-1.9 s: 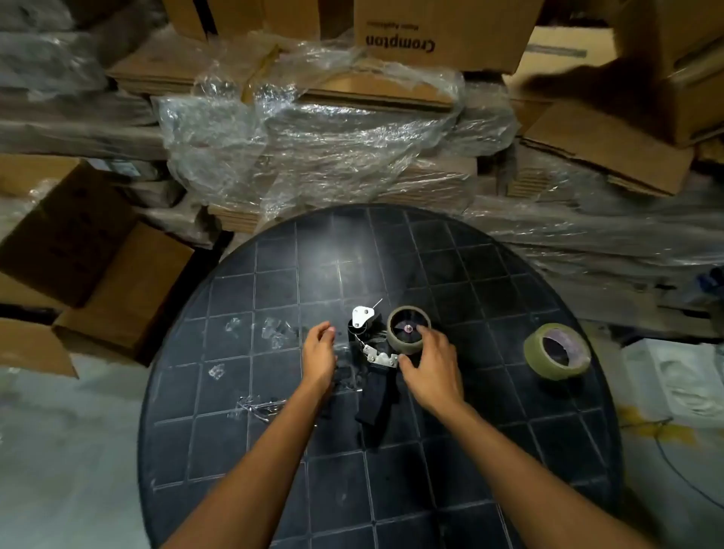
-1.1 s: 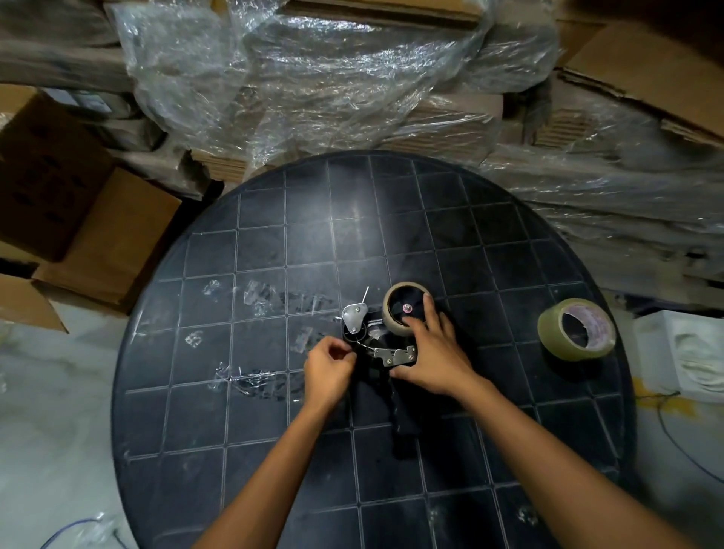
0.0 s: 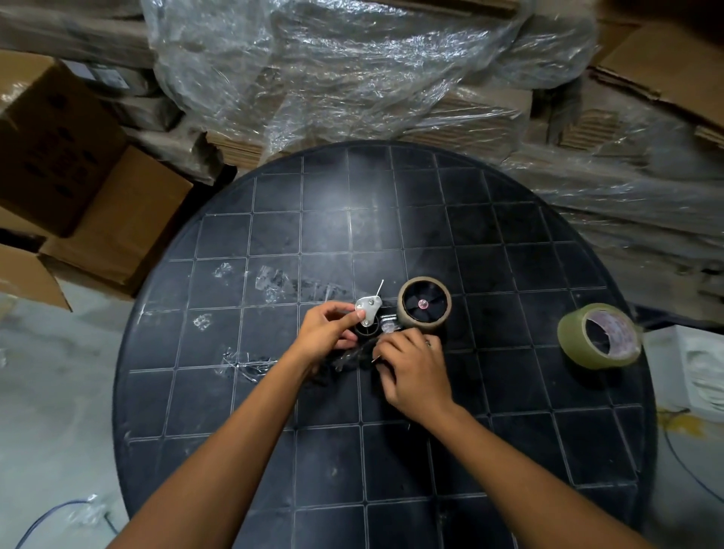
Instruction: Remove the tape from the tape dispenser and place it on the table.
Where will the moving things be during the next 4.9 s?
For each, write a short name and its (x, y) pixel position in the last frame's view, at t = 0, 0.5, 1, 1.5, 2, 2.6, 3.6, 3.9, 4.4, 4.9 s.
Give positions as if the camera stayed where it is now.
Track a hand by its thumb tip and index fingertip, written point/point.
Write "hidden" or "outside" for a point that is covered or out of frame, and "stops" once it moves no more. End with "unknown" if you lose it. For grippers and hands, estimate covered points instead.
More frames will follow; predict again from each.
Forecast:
black handheld tape dispenser: (389, 331) (392, 338) (393, 362) (371, 392) (366, 389) (363, 391) (364, 391) (369, 392) stops
thin, nearly empty tape roll: (424, 303) (424, 305) (423, 325) (403, 358) (400, 359) stops
left hand: (364, 314)/(358, 311) (369, 340)/(358, 342) (354, 370)/(348, 358) (364, 381)/(367, 371) (402, 342)/(384, 326) (388, 339)/(384, 338) (352, 351)/(350, 337) (351, 342)/(353, 337) (349, 343)/(350, 341) (353, 351)/(340, 350)
right hand: (384, 368)/(377, 360) (406, 325)/(426, 297) (403, 363)/(441, 312) (409, 366)/(414, 354) (414, 365)/(411, 358) (404, 359)/(414, 360) (378, 389)/(384, 324) (386, 391)/(385, 334) (383, 388)/(383, 331) (397, 366)/(407, 355)

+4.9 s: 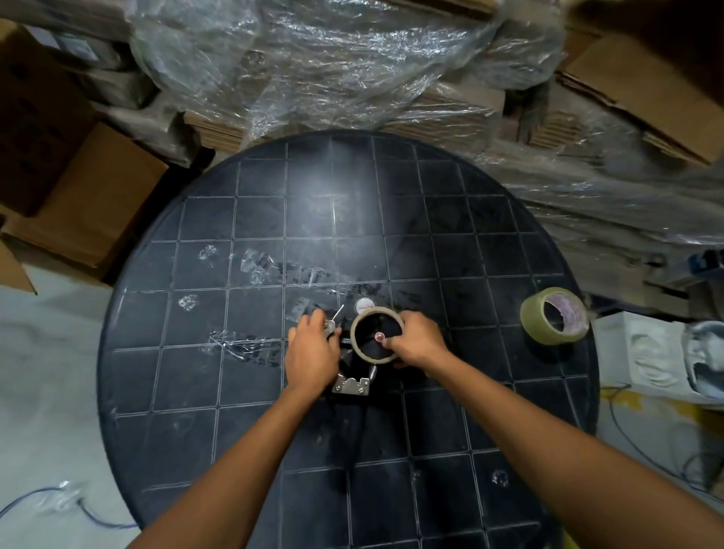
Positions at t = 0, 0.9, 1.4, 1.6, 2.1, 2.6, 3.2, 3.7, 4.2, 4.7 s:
thin, nearly empty tape roll: (377, 335) (371, 331) (384, 337) (384, 337) (378, 339) (383, 341) (441, 301) (520, 239) (510, 241) (508, 242)
left hand: (337, 329)/(324, 328) (332, 328)/(323, 323) (344, 329)/(332, 306) (381, 330)/(371, 312) (370, 316)/(366, 310) (369, 338)/(369, 327) (420, 297)/(424, 294) (508, 227)/(507, 234) (495, 232)/(492, 232) (462, 246)/(463, 246)
right hand: (378, 342)/(386, 332) (389, 332)/(398, 321) (394, 340)/(402, 332) (394, 339)/(405, 329) (391, 340)/(413, 321) (394, 344)/(400, 330) (462, 311)/(468, 295) (535, 249)/(539, 246) (516, 249)/(524, 252) (522, 266)/(525, 257)

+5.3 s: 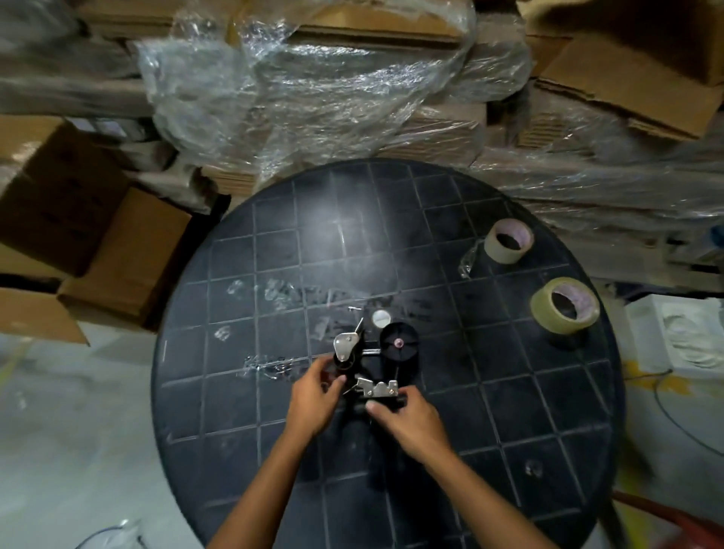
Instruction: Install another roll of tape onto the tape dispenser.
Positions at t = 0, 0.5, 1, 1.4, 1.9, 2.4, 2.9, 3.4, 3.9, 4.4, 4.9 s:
black handheld tape dispenser: (374, 372) (366, 335) (363, 342) stops
full yellowish tape roll: (565, 306) (565, 306) (565, 306) (566, 304) (551, 303) (495, 302) (407, 301) (373, 325) (385, 325) (371, 311) (371, 306)
left hand: (343, 380)/(336, 363) (348, 369)/(346, 358) (426, 321)/(419, 310) (538, 294)/(540, 290) (546, 292)/(545, 289) (491, 285)/(495, 286) (361, 300)/(380, 312) (336, 359)/(340, 358) (353, 361)/(356, 349) (341, 332)/(333, 329) (341, 323)/(340, 308)
right hand: (368, 404)/(394, 396) (362, 392)/(382, 357) (497, 318)/(500, 309) (604, 309)/(606, 302) (593, 307)/(585, 291) (532, 325)/(521, 269) (397, 335)/(419, 303) (361, 372)/(379, 329) (385, 369)/(394, 349) (368, 347)/(382, 331) (357, 333)/(376, 312)

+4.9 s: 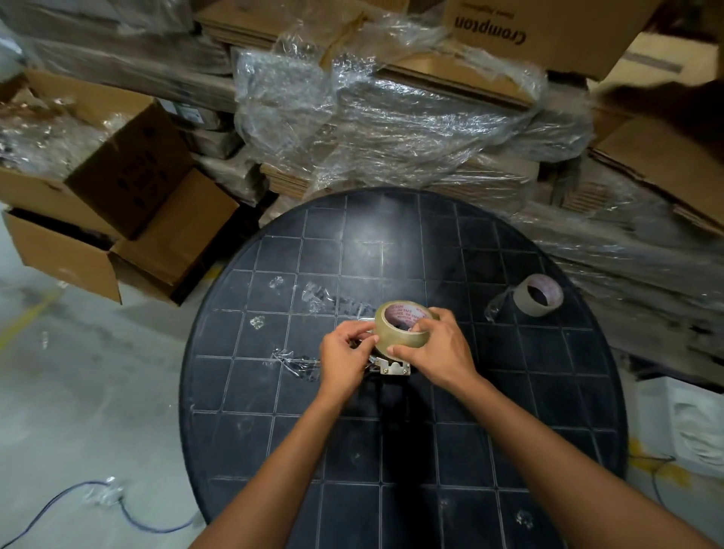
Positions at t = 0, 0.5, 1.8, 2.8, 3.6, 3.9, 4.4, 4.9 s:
full yellowish tape roll: (404, 329) (401, 356) (487, 405) (411, 326) (417, 327) (415, 330) (411, 332) (403, 336)
left hand: (376, 339)/(378, 325) (371, 349)/(372, 349) (417, 374)/(410, 368) (364, 351)/(356, 358) (367, 348)/(359, 352) (366, 351)/(358, 355) (361, 359)/(354, 363) (354, 364)/(345, 370)
right hand: (390, 352)/(409, 336) (379, 366)/(415, 313) (464, 425)/(445, 338) (425, 352)/(392, 300) (428, 359)/(402, 301) (423, 355)/(397, 305) (395, 361)/(394, 306) (405, 363)/(383, 314)

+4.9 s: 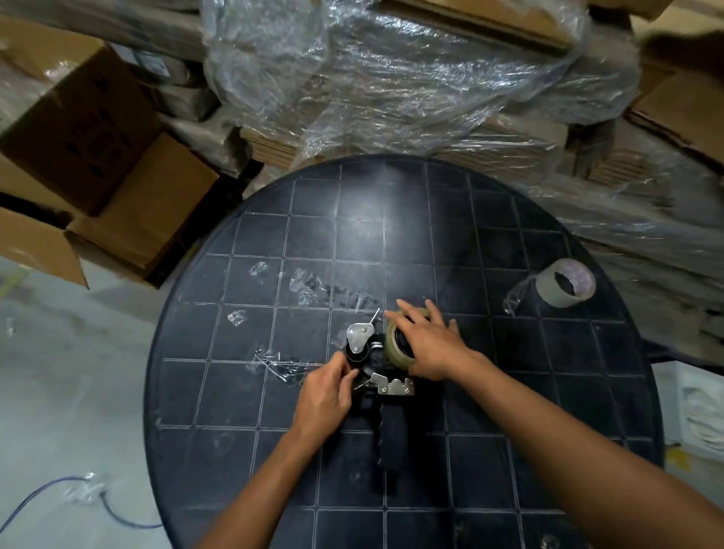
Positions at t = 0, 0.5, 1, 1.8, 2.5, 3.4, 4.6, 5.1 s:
black handheld tape dispenser: (385, 372) (363, 372) (365, 369) (358, 367) (346, 356) (346, 359) (381, 383) (380, 385)
full yellowish tape roll: (413, 337) (408, 341) (367, 319) (371, 319) (372, 316) (374, 320) (410, 352) (409, 351)
left hand: (352, 370)/(341, 377) (338, 371)/(330, 376) (324, 387)/(315, 393) (300, 377)/(292, 383) (285, 367)/(317, 319) (296, 364)/(301, 362) (383, 337)/(374, 324) (394, 348)/(374, 309)
right hand: (413, 367)/(387, 308) (360, 405)/(350, 318) (369, 394)/(404, 384) (356, 397)/(370, 344) (338, 398)/(346, 330) (333, 369)/(311, 327) (398, 387)/(417, 314) (396, 383)/(397, 315)

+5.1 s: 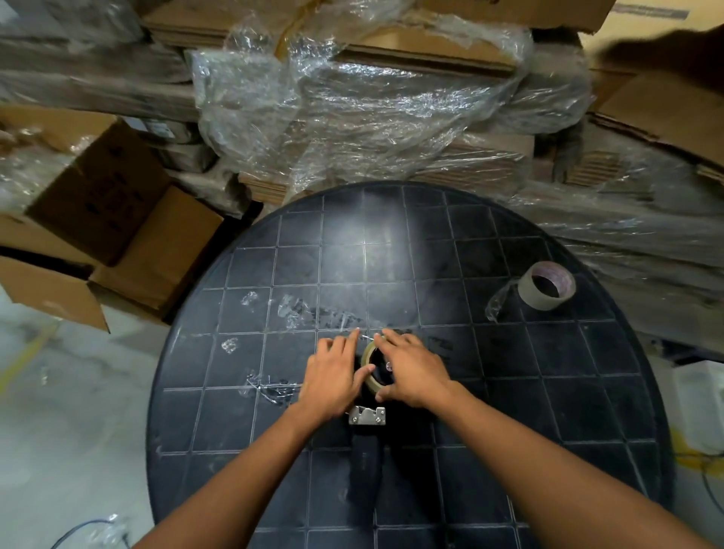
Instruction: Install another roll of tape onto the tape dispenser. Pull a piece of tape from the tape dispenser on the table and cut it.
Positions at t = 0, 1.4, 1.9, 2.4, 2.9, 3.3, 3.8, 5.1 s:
black handheld tape dispenser: (363, 401) (337, 410) (330, 416) (616, 242) (694, 302) (380, 376) (327, 336) (337, 361)
full yellowish tape roll: (388, 364) (365, 365) (347, 341) outside outside (357, 295) (326, 279) (315, 334)
left hand: (373, 362)/(354, 327) (297, 393)/(301, 394) (280, 439)/(295, 423) (455, 204)/(476, 177) (495, 252)/(532, 266) (301, 353)/(312, 337) (257, 323)/(263, 317) (281, 368)/(279, 334)
right hand: (376, 397)/(376, 330) (333, 434)/(330, 438) (332, 468)/(338, 480) (633, 431)/(676, 428) outside (413, 423)/(425, 424) (340, 370)/(359, 369) (356, 376)/(369, 372)

